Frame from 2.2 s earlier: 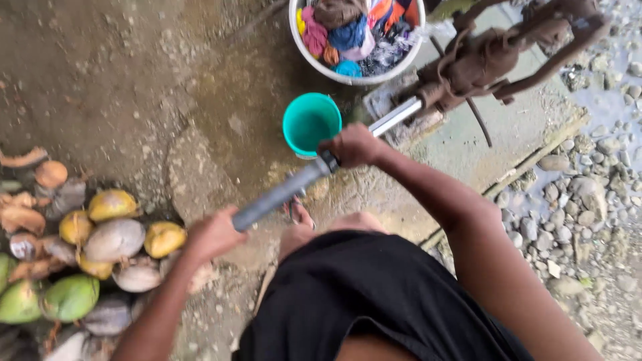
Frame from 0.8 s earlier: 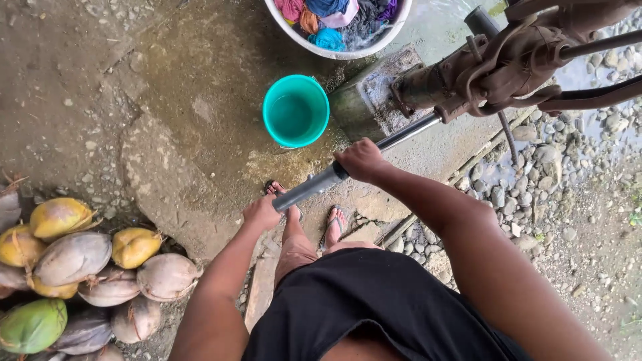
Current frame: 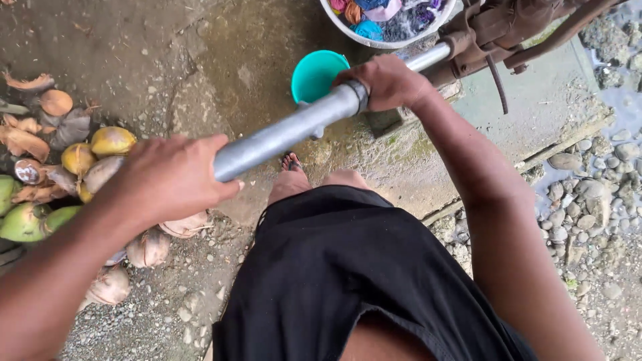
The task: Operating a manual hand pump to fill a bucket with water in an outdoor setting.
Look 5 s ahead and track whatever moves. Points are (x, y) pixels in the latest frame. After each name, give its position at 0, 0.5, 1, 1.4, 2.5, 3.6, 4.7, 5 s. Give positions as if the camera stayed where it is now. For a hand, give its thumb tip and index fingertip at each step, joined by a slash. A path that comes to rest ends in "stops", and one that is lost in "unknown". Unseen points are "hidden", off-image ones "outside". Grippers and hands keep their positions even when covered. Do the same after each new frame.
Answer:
long metal pump handle: (346, 99) (331, 98) (325, 115) (330, 113) (324, 106) (328, 110) (324, 105) (324, 113)
left hand: (234, 187)/(220, 163) (223, 170)/(208, 150) (266, 147)/(266, 144) (272, 145)/(273, 141) (236, 155)/(223, 150) (266, 153)/(265, 146) (239, 160)/(231, 149) (259, 147)/(257, 141)
right hand: (357, 97)/(335, 88) (346, 96)/(331, 91) (338, 106)/(336, 107) (345, 105)/(341, 105) (343, 108)/(341, 104) (344, 102)/(338, 101) (340, 95)/(332, 96) (339, 106)/(335, 104)

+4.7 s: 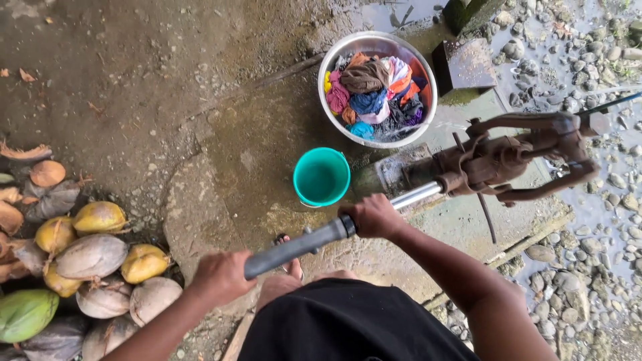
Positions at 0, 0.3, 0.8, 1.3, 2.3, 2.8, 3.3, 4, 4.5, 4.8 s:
long metal pump handle: (341, 228) (334, 224) (333, 218) (370, 234) (332, 217) (337, 230) (366, 242) (330, 221) (332, 218) (353, 230)
left hand: (257, 280)/(250, 267) (269, 255)/(267, 247) (267, 252)/(269, 243) (277, 319)/(264, 277) (274, 242)/(274, 238) (262, 289)/(248, 270) (282, 331)/(251, 313) (265, 253)/(261, 247) (264, 260)/(265, 250) (265, 304)/(250, 281)
right hand: (355, 218)/(347, 218) (347, 218)/(344, 216) (353, 213)/(344, 209) (382, 228)/(358, 213) (348, 213)/(346, 214) (349, 225)/(344, 219) (376, 234)/(360, 226) (348, 218)/(342, 214) (348, 214)/(344, 213) (366, 224)/(353, 211)

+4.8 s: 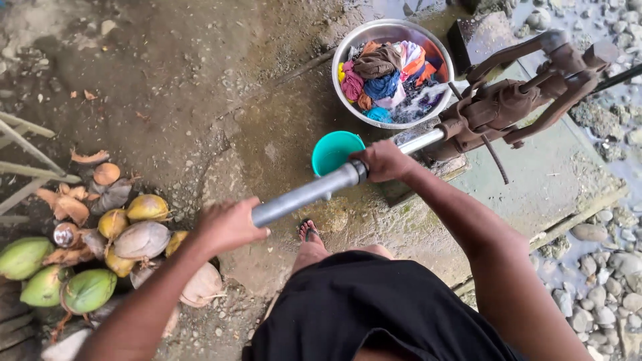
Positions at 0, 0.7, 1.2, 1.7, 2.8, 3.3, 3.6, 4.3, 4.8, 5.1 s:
long metal pump handle: (352, 173) (348, 173) (343, 183) (353, 180) (346, 174) (347, 182) (350, 182) (350, 156) stops
left hand: (271, 231)/(260, 217) (261, 232)/(250, 214) (287, 206)/(285, 210) (301, 209)/(303, 203) (273, 226)/(259, 216) (289, 213)/(290, 204) (295, 215)/(293, 203) (285, 193)/(269, 174) (283, 203)/(265, 194) (270, 206)/(256, 197)
right hand: (368, 173)/(355, 163) (358, 170)/(349, 165) (355, 179)/(353, 176) (363, 176)/(362, 171) (295, 212)/(288, 198) (310, 202)/(306, 199) (314, 205)/(309, 199) (316, 197)/(291, 157) (319, 206)/(291, 175) (299, 205)/(281, 183)

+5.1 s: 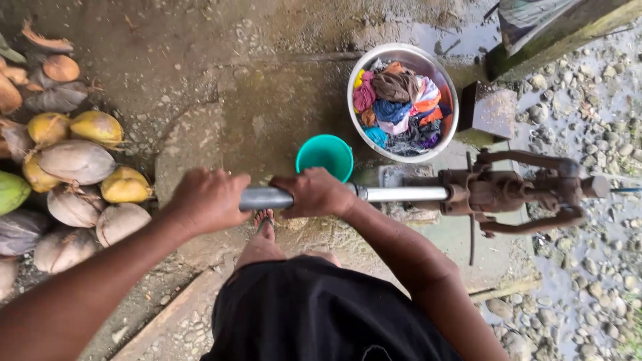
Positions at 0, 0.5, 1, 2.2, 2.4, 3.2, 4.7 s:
long metal pump handle: (355, 194) (336, 197) (337, 201) (338, 204) (329, 203) (331, 200) (329, 196)
left hand: (250, 210)/(238, 192) (262, 207)/(260, 194) (267, 215)/(268, 205) (244, 218)/(241, 205) (250, 216)/(253, 201) (240, 223)/(247, 207) (262, 205)/(261, 195)
right hand: (281, 219)/(269, 185) (285, 210)/(277, 192) (272, 201)/(274, 183) (369, 173)/(366, 178) (361, 178)/(360, 183) (362, 169)/(362, 179) (353, 176)/(356, 177)

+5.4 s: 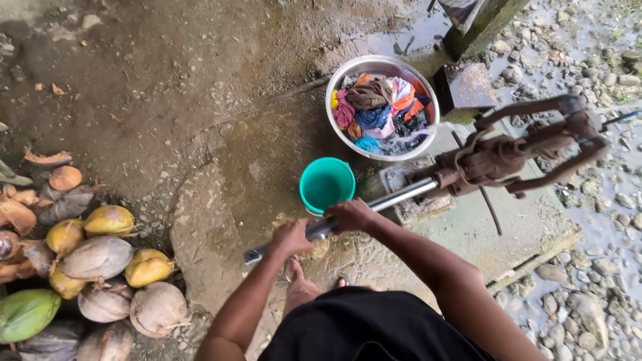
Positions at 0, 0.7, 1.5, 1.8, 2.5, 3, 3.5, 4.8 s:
long metal pump handle: (338, 220) (351, 223) (346, 216) (339, 216) (353, 220) (339, 215) (338, 219) (342, 209)
left hand: (311, 244)/(307, 232) (312, 239)/(309, 241) (322, 232)/(316, 217) (319, 233)/(311, 225) (329, 243)/(321, 211) (306, 231)/(303, 206) (318, 234)/(314, 210) (306, 227)/(308, 200)
right hand: (333, 233)/(326, 216) (329, 233)/(323, 224) (324, 223)/(324, 221) (323, 223)/(320, 220) (337, 235)/(344, 225) (319, 225)/(315, 220) (324, 225)/(318, 219) (327, 220)/(326, 217)

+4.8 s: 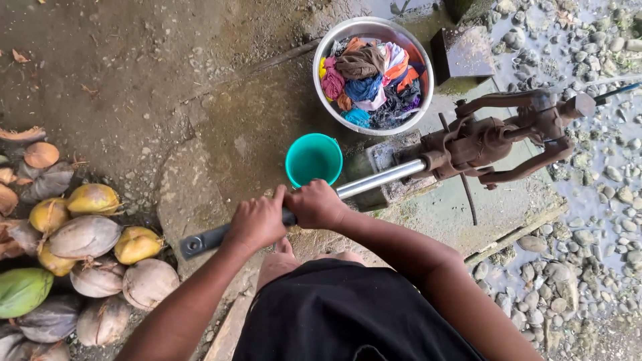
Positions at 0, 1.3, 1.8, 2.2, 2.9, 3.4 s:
left hand: (278, 221)/(282, 192) (293, 229)/(290, 176) (301, 229)/(290, 199) (289, 225)/(283, 195) (296, 217)/(293, 192) (301, 217)/(298, 166)
right hand: (301, 212)/(300, 209) (302, 222)/(307, 202) (308, 216)/(317, 205) (299, 212)/(297, 205) (302, 203)/(298, 197) (306, 209)/(316, 191)

